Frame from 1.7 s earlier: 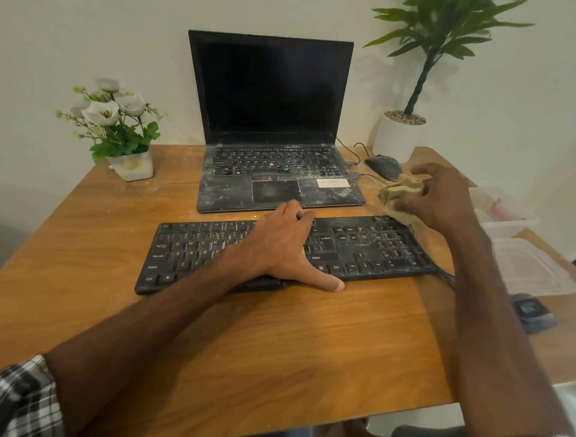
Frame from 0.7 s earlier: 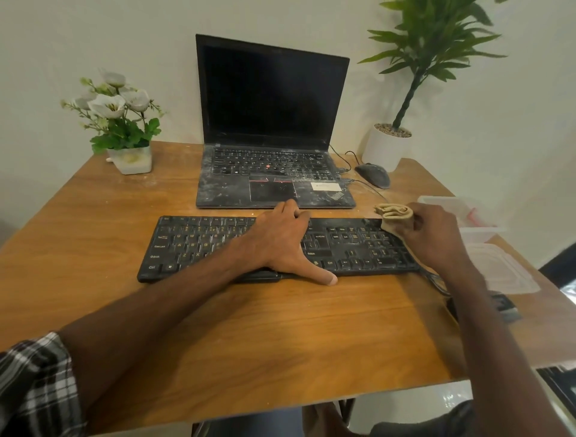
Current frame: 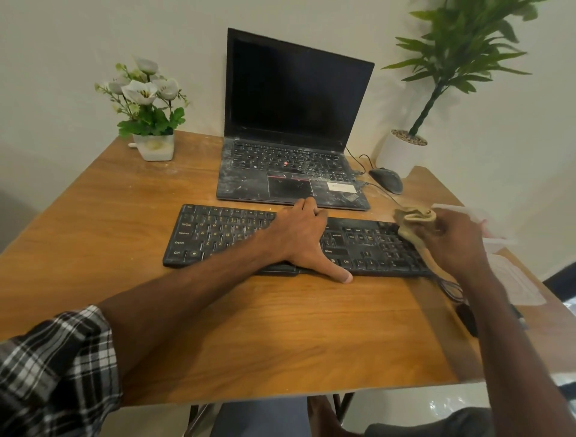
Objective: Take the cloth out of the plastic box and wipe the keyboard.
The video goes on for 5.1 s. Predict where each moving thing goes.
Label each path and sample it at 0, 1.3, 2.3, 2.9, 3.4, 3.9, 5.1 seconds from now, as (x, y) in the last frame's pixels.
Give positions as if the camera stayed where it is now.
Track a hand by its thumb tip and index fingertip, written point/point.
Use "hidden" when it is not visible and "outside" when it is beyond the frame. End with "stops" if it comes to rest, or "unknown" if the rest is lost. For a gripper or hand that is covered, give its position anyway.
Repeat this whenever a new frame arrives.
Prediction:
yellow cleaning cloth: (415, 227) (377, 225) (365, 225) (341, 228) (336, 222) (338, 221) (301, 225)
left hand: (347, 277)/(319, 217) (348, 277)/(321, 217) (349, 277)/(320, 218) (349, 276)/(320, 220) (347, 274)/(319, 224) (347, 276)/(317, 226) (279, 277)/(269, 201)
right hand: (413, 223)/(417, 222) (389, 235)/(389, 232) (363, 230)/(368, 224) (350, 233)/(346, 221) (343, 233)/(340, 222) (343, 232)/(343, 224) (323, 239)/(318, 220)

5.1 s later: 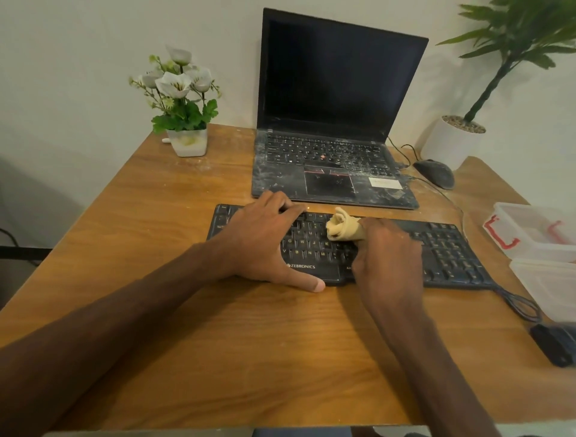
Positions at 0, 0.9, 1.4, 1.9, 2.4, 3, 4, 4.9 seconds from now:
black external keyboard: (347, 250) (343, 248) (339, 245) (341, 247) (339, 247) stops
yellow cleaning cloth: (344, 227) (348, 219) (359, 210) (304, 215) (296, 219) (350, 215) (307, 226) (288, 224)
left hand: (322, 285)/(308, 200) (318, 282)/(305, 201) (316, 282)/(302, 202) (316, 283)/(295, 218) (314, 278)/(292, 227) (280, 280)/(281, 197) (244, 278)/(245, 199) (206, 276)/(229, 198)
right hand: (369, 244)/(363, 222) (360, 229)/(359, 228) (359, 220)/(363, 204) (306, 226)/(304, 228) (307, 232)/(306, 237) (356, 219)/(345, 198) (304, 229)/(300, 213) (284, 227)/(279, 217)

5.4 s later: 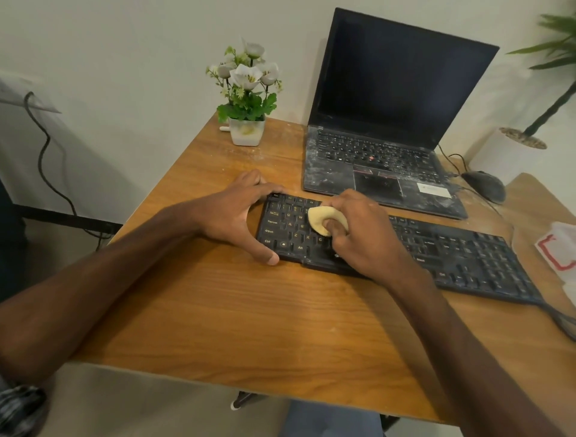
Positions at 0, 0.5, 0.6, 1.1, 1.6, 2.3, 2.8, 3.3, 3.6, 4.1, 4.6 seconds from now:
black external keyboard: (392, 247) (398, 247) (401, 247) (398, 246) (395, 247) (395, 244) (397, 247) stops
yellow cleaning cloth: (326, 219) (316, 200) (331, 205) (307, 214) (268, 208) (267, 222) (264, 225) (276, 242) (285, 212) (287, 245) (280, 224)
left hand: (273, 257)/(291, 190) (275, 258)/(293, 192) (275, 257)/(295, 191) (276, 257)/(292, 192) (279, 256)/(291, 210) (280, 255)/(287, 211) (273, 263)/(297, 201) (273, 261)/(293, 193) (272, 260)/(290, 200) (270, 261)/(291, 191) (272, 261)/(295, 195)
right hand: (325, 218)/(319, 204) (309, 200)/(304, 190) (325, 205)/(319, 195) (306, 213)/(303, 203) (269, 209)/(263, 201) (264, 227)/(254, 219) (270, 231)/(254, 215) (294, 247)/(262, 236) (305, 215)/(266, 199) (316, 260)/(267, 244) (307, 225)/(265, 211)

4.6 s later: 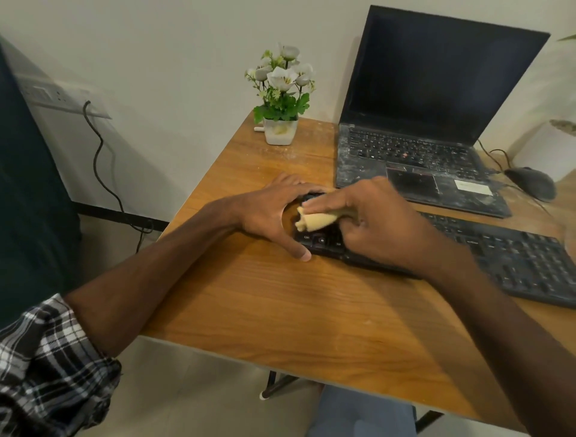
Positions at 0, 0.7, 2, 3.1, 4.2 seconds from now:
yellow cleaning cloth: (317, 219) (351, 250) (398, 263) (388, 252) (413, 257)
left hand: (308, 255)/(328, 192) (306, 254)/(323, 188) (304, 255)/(325, 188) (306, 255)/(323, 189) (386, 276)/(397, 198)
right hand: (343, 220)/(303, 206) (369, 247)/(332, 239) (413, 263)/(380, 254) (411, 267)/(377, 243) (429, 275)/(397, 249)

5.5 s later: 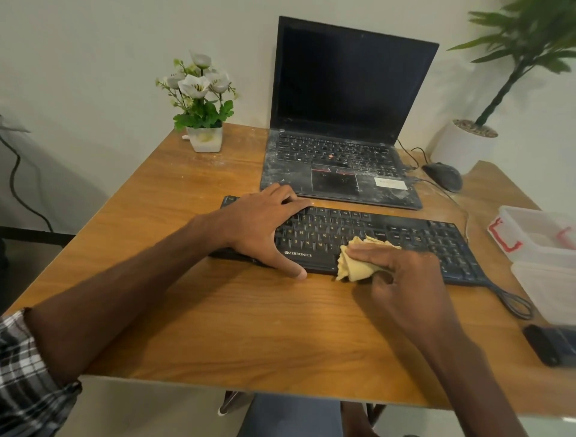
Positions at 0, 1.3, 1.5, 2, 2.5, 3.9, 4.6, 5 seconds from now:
yellow cleaning cloth: (362, 259) (404, 280) (387, 264) (406, 267) (423, 281) (458, 271) (464, 275) (484, 273)
left hand: (303, 274)/(312, 198) (303, 275)/(313, 199) (319, 277)/(318, 198) (381, 284)/(378, 210) stops
right hand: (382, 281)/(350, 250) (418, 287)/(394, 262) (412, 277)/(383, 248) (427, 274)/(396, 251) (435, 303)/(407, 269) (482, 287)/(456, 256) (480, 298)/(468, 258) (505, 290)/(484, 257)

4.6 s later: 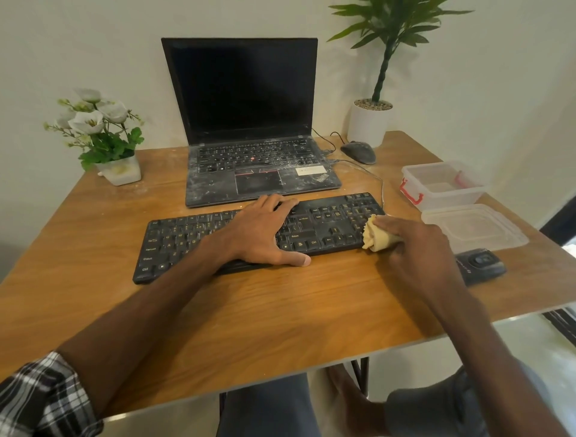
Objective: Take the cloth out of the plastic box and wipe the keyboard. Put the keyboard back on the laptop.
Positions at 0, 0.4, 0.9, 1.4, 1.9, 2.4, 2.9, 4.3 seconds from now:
black external keyboard: (267, 233) (266, 233) (266, 233) (266, 234) (266, 233) (266, 234) (266, 235) (253, 139)
yellow cleaning cloth: (378, 234) (390, 227) (385, 227) (385, 231) (380, 230) (409, 227) (445, 244) (445, 244)
left hand: (309, 263)/(298, 196) (310, 262)/(298, 196) (310, 262)/(299, 196) (311, 262)/(298, 196) (311, 264)/(297, 198) (310, 262)/(297, 198) (310, 262)/(298, 197) (215, 174)/(147, 138)
right hand: (395, 250)/(379, 219) (408, 237)/(387, 214) (398, 243)/(385, 214) (399, 247)/(392, 217) (377, 241)/(381, 222) (400, 229)/(417, 222) (353, 234)/(378, 217) (323, 155)/(347, 122)

